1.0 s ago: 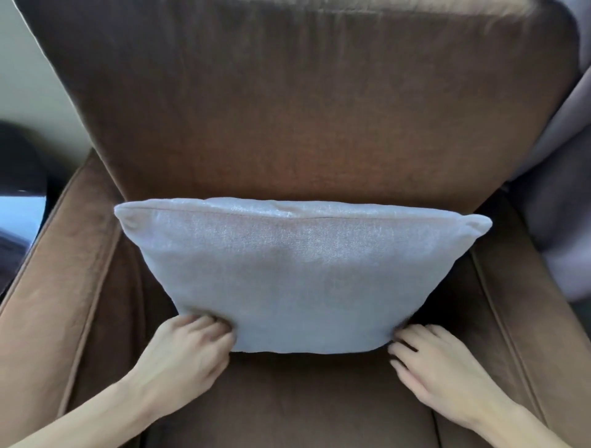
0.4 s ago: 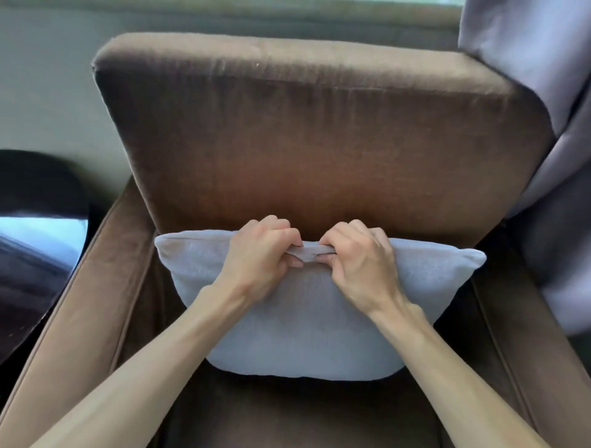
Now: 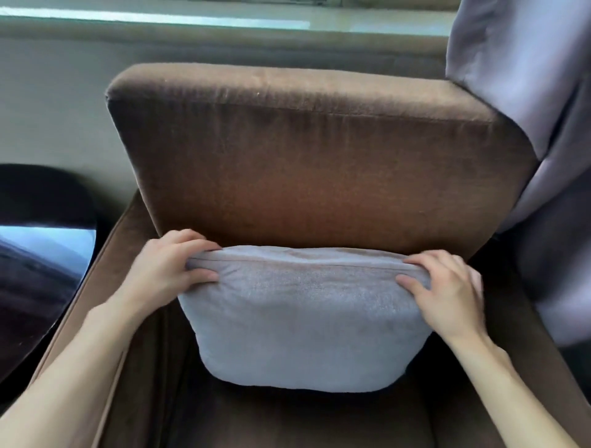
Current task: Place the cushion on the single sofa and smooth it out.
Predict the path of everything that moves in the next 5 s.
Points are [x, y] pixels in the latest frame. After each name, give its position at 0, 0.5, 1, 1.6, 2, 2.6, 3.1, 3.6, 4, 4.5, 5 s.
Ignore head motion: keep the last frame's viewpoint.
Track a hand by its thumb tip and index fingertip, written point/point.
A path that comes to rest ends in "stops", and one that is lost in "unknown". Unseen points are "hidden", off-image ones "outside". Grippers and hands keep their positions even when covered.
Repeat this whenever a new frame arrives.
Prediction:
light gray cushion: [305, 317] [308, 319] [299, 317] [300, 312] [288, 312] [306, 320] [317, 321] [301, 318] [304, 320] [308, 321] [310, 335]
left hand: [221, 274]/[221, 254] [179, 259]/[178, 251] [169, 325]/[194, 326] [180, 340]/[219, 355] [181, 266]/[189, 256] [185, 255]/[181, 252] [191, 251]/[203, 237] [429, 290]/[406, 268] [423, 278]/[396, 265] [279, 301]/[288, 269] [211, 291]/[212, 256]
right hand: [399, 275]/[404, 267] [452, 282]/[451, 277] [202, 266]/[208, 249] [168, 253]/[169, 259] [299, 286]/[306, 272] [427, 280]/[428, 272] [466, 307]/[463, 282] [388, 378]/[390, 374] [397, 373]/[396, 364] [324, 297]/[328, 269] [411, 294]/[421, 261]

